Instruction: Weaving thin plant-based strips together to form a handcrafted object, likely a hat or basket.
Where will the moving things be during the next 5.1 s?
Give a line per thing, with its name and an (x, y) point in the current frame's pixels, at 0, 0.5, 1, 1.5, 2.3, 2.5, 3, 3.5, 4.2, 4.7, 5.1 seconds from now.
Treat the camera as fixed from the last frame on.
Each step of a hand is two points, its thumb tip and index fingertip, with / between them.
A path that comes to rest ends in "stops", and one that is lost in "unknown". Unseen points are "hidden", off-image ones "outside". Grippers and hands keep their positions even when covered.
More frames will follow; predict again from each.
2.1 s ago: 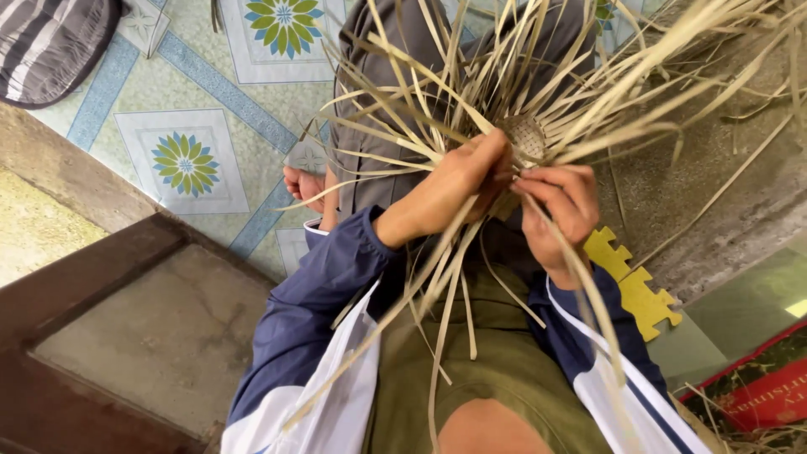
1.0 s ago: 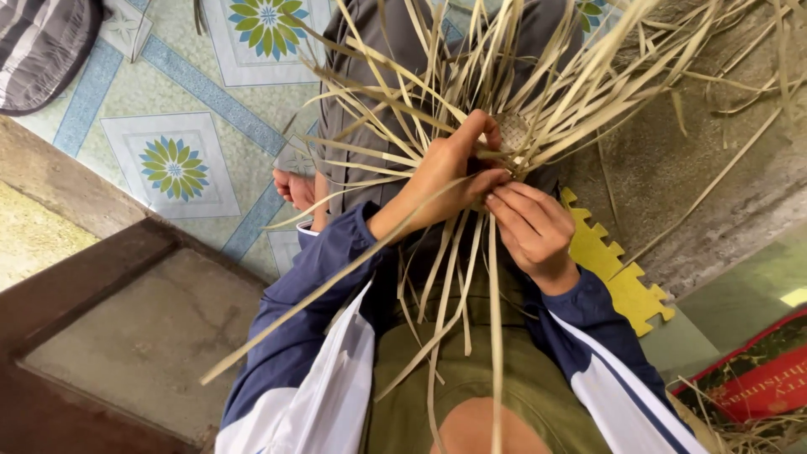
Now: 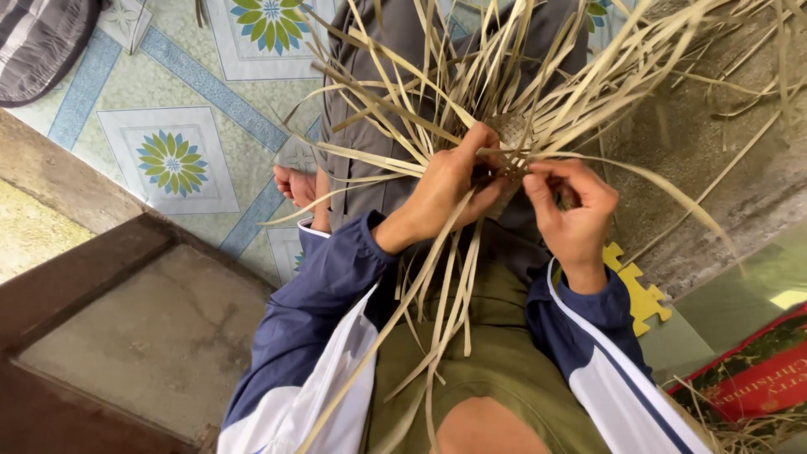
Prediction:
left hand: (506, 185)/(498, 155) (501, 179)/(491, 152) (503, 186)/(495, 157) (506, 191)/(487, 171) (500, 176)/(506, 169) (490, 173)/(502, 167) (494, 171)/(490, 168) (491, 175)/(476, 152) (509, 187)/(504, 174) stops
right hand: (528, 169)/(531, 168) (521, 178)/(531, 175) (503, 211)/(507, 197) (512, 200)/(525, 193) (523, 178)/(527, 162) (518, 178)/(517, 165) (507, 164)/(511, 162) (491, 196)/(490, 189) (515, 173)/(518, 175) (528, 162)/(534, 165) (522, 174)/(521, 159)

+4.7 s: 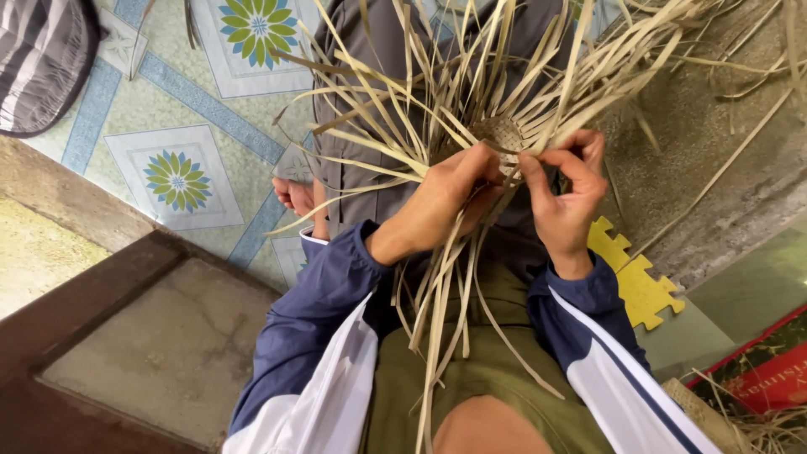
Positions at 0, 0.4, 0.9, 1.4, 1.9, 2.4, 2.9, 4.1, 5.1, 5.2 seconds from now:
partly woven straw piece with loose strips: (499, 143) (497, 140) (502, 136) (495, 142) (495, 138) (490, 139) (490, 145) (488, 144) (476, 145) (476, 144)
left hand: (501, 184)/(491, 176) (499, 182)/(492, 170) (503, 173)/(488, 153) (494, 172)/(474, 147) (495, 182)/(482, 164) (493, 176)/(474, 158) (490, 187)/(474, 155) (502, 211)/(487, 184) (477, 182)/(470, 178) (476, 181)/(470, 178)
right hand: (519, 157)/(527, 159) (515, 170)/(512, 155) (511, 168)/(518, 169) (483, 206)/(495, 183) (505, 166)/(507, 167) (501, 177)/(508, 168) (492, 207)/(488, 188) (459, 245)/(456, 227) (485, 170)/(491, 158) (482, 169)/(488, 161)

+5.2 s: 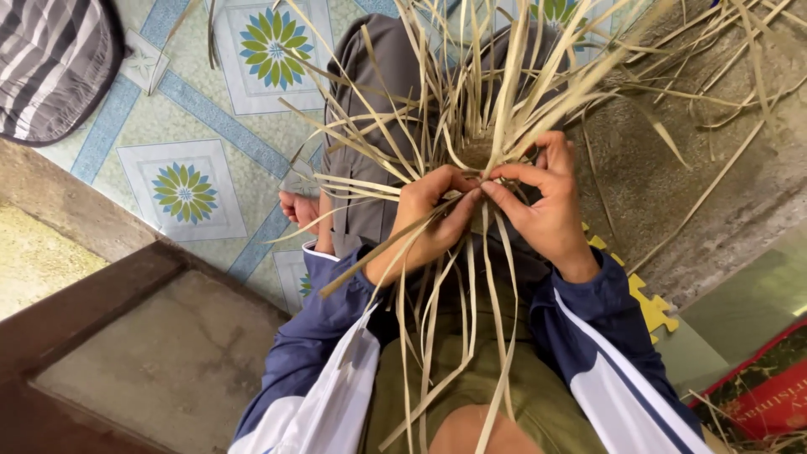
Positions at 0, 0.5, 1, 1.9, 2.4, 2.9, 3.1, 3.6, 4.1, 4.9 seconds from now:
left hand: (478, 195)/(473, 192) (476, 189)/(472, 190) (481, 199)/(476, 195) (484, 200)/(480, 184) (486, 198)/(480, 182) (484, 190)/(471, 169) (483, 189)/(467, 169) (489, 198)/(477, 174) (489, 176)/(465, 157) (488, 178)/(483, 141)
right hand: (484, 184)/(490, 176) (481, 197)/(487, 194) (487, 213)/(488, 205) (498, 178)/(517, 170) (490, 189)/(499, 180) (484, 203)/(485, 209) (478, 207)/(497, 198) (491, 180)/(501, 183) (492, 195)/(493, 198) (507, 189)/(506, 173)

